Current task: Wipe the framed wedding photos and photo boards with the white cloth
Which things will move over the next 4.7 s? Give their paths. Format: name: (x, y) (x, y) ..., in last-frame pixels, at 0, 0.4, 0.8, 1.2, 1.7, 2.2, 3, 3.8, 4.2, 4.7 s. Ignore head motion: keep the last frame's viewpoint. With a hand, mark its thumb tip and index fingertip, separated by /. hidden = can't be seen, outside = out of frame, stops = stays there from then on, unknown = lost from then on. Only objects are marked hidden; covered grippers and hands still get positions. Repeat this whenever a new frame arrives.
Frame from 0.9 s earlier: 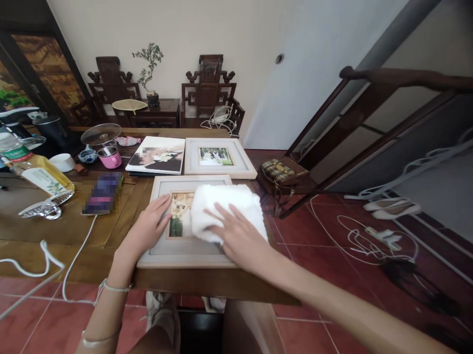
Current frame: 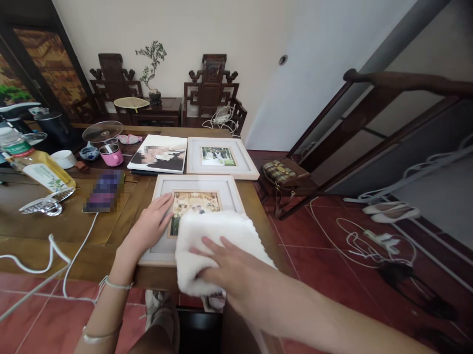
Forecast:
white cloth: (218, 250) (216, 178) (217, 248) (213, 187) (213, 233) (205, 186) (233, 232) (177, 178) (242, 180) (251, 241)
left hand: (173, 213)/(176, 198) (172, 213)/(176, 198) (171, 211)/(176, 197) (172, 212)/(176, 198) (169, 211)/(176, 197) (169, 207)/(166, 187) (171, 211)/(175, 195) (170, 210)/(175, 201) stops
right hand: (229, 282)/(194, 281) (213, 198)/(197, 190) (218, 286)/(186, 280) (211, 208)/(192, 200) (221, 266)/(188, 269) (201, 208)/(178, 196) (237, 270)/(202, 263) (179, 188)/(164, 188) (250, 193)/(224, 188) (273, 272)/(231, 266)

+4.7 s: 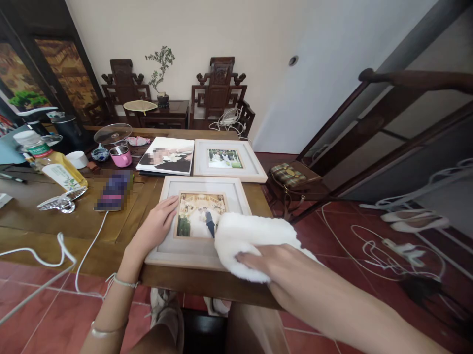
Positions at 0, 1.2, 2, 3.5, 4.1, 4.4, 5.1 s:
white cloth: (259, 244) (237, 196) (228, 220) (211, 223) (199, 194) (199, 223) (231, 132)
left hand: (176, 211)/(183, 200) (176, 211)/(184, 200) (175, 211)/(183, 200) (173, 209)/(182, 199) (168, 207)/(170, 185) (169, 210)/(172, 186) (180, 213)/(183, 200)
right hand: (281, 275)/(237, 268) (235, 218)/(212, 203) (228, 251)/(199, 234) (215, 251)/(184, 248) (188, 218)/(171, 203) (193, 262)/(169, 250) (238, 173)/(217, 160)

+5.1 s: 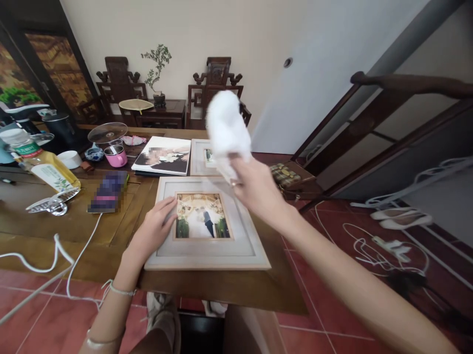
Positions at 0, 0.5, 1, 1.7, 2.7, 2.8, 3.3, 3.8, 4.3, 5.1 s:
white cloth: (228, 133) (208, 182) (256, 245) (233, 172) (217, 184) (214, 194) (212, 229) (205, 199) (203, 195) (246, 234)
left hand: (176, 214)/(179, 201) (177, 213)/(180, 202) (176, 213)/(178, 202) (177, 215)/(181, 205) (177, 215)/(179, 202) (177, 215)/(179, 202) (174, 215)/(179, 202) (169, 211)/(175, 199) (171, 211)/(173, 190) (179, 217)/(179, 199)
right hand: (235, 174)/(213, 161) (213, 197)/(192, 192) (266, 276)/(227, 266) (235, 191)/(213, 178) (211, 206)/(193, 196) (213, 220)/(189, 210) (216, 257)/(182, 251) (201, 222)/(180, 217) (196, 218)/(177, 204) (236, 262)/(215, 259)

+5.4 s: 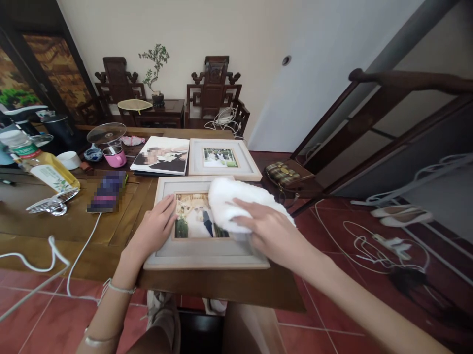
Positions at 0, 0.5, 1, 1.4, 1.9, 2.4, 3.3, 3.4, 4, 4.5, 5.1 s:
white cloth: (248, 206) (189, 187) (237, 190) (239, 239) (237, 198) (245, 238) (244, 250) (241, 252) (226, 187) (217, 227) (217, 214)
left hand: (175, 214)/(179, 200) (175, 213)/(178, 211) (175, 213)/(179, 198) (174, 213)/(179, 198) unknown
right hand: (259, 229)/(229, 223) (188, 202)/(171, 199) (244, 205)/(223, 207) (281, 254)/(234, 255) (238, 215)/(217, 207) (265, 267)/(225, 262) (247, 289)/(211, 277) (251, 290)/(207, 279) (224, 210)/(204, 198) (237, 258)/(201, 252) (223, 241)/(193, 237)

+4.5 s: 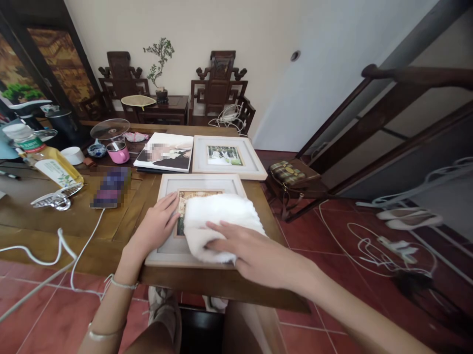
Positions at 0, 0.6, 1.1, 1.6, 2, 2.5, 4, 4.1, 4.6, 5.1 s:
white cloth: (222, 226) (222, 213) (212, 202) (214, 225) (218, 206) (201, 204) (246, 203) (248, 223) (219, 195) (225, 236)
left hand: (179, 213)/(183, 197) (180, 213)/(184, 197) (176, 212)/(184, 198) (175, 209)/(182, 196) (176, 208)/(182, 197) (175, 206)/(173, 185) (178, 210)/(182, 197) stops
right hand: (243, 258)/(205, 250) (228, 240)/(198, 235) (216, 226)/(188, 216) (220, 254)/(188, 252) (225, 230)/(195, 225) (188, 229)/(177, 227) (255, 223)/(229, 225) (261, 248)/(234, 254) (219, 218)/(196, 208) (225, 276)/(199, 264)

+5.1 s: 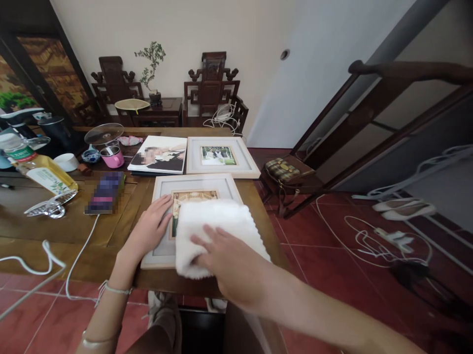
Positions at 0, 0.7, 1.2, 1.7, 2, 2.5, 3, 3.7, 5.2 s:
white cloth: (218, 236) (204, 195) (235, 224) (206, 197) (209, 240) (229, 208) (300, 196) (256, 254) (256, 254)
framed wedding photo with golden background: (199, 219) (199, 219) (199, 219) (199, 219) (199, 219) (199, 219) (190, 227) (172, 180) hidden
framed wedding photo with green background: (220, 155) (220, 155) (220, 155) (220, 155) (220, 155) (220, 155) (220, 155) (220, 155) (225, 145)
left hand: (171, 213)/(176, 200) (168, 212)/(176, 198) (168, 213)/(176, 200) (165, 212)/(174, 199) (165, 213)/(173, 197) (161, 210)/(147, 192) (151, 222)/(152, 217) (122, 179)/(137, 180) (198, 163)/(198, 156)
right hand: (218, 276)/(193, 266) (197, 220)/(184, 213) (242, 257)/(211, 252) (206, 225)/(186, 217) (228, 264)/(193, 258) (249, 236)/(226, 236) (303, 229)/(288, 242) (277, 172)/(246, 184) unknown

